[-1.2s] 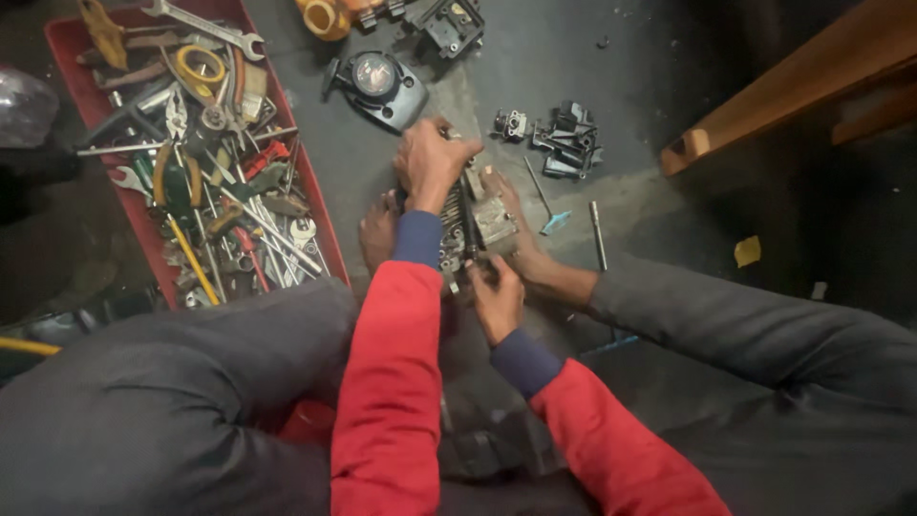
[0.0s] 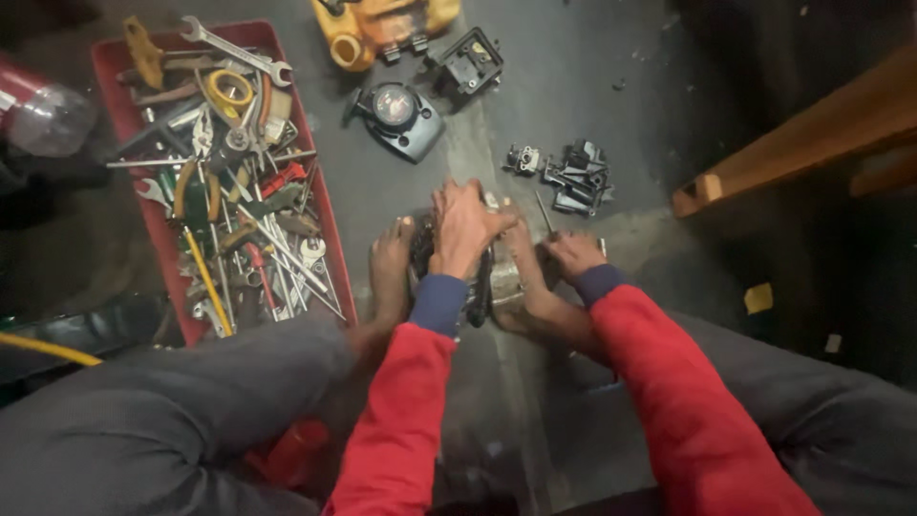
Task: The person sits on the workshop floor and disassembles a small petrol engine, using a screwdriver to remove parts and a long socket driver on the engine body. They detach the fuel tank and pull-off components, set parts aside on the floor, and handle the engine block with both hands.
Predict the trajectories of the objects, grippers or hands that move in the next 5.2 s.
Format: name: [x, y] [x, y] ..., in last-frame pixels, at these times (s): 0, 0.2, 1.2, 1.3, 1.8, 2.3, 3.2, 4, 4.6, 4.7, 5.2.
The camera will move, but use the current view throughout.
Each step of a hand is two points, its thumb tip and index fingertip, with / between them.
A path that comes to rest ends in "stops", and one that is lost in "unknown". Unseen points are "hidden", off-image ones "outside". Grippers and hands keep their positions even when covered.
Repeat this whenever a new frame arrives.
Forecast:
small metal engine block: [461, 265] [464, 268] [475, 239] [476, 242] [481, 249] [480, 246] [487, 246] [487, 246] [489, 245] [489, 247] [501, 248]
teal T-handle screwdriver: [549, 226] [549, 224] [615, 258] [605, 246] [576, 227] [597, 219] [581, 211] [574, 237] [596, 238] [574, 245] [596, 240]
left hand: [514, 216]/[476, 187] [508, 228]/[463, 199] [517, 247]/[517, 186] [517, 264]/[514, 187] [526, 282]/[495, 211] [535, 280]/[509, 209] [542, 274]/[523, 215] [534, 288]/[519, 220] [539, 292]/[519, 221] [539, 295]/[519, 218] [552, 259]/[577, 230]
right hand: [549, 255]/[537, 241] [542, 252]/[541, 250] [635, 280]/[629, 262] [626, 278]/[627, 255] [571, 248]/[582, 233] [592, 234]/[595, 217] [573, 215]/[592, 204] [618, 269]/[575, 241] [605, 283]/[581, 222] [607, 288]/[566, 264] [611, 280]/[600, 219]

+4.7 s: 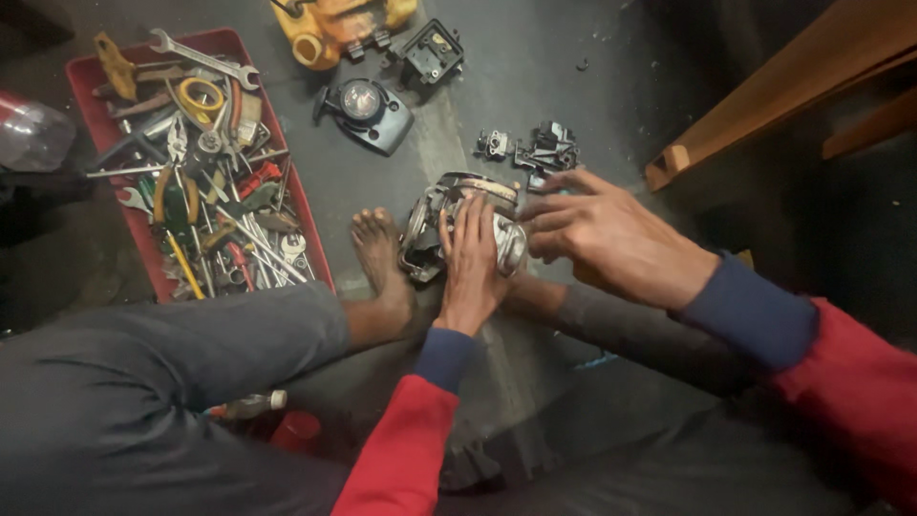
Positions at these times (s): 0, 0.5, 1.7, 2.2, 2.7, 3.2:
teal T-handle screwdriver: [533, 216] [556, 211] [532, 223] [532, 210] [525, 215] [547, 228]
left hand: [517, 274]/[490, 200] [519, 234]/[540, 204] [513, 231]/[514, 212] [511, 231]/[513, 214] [509, 231]/[510, 221] [506, 226]/[509, 207]
right hand: [566, 255]/[525, 234] [566, 245]/[551, 187] [555, 242]/[549, 182] [552, 245]/[536, 189] [553, 256]/[536, 194] [556, 256]/[527, 200]

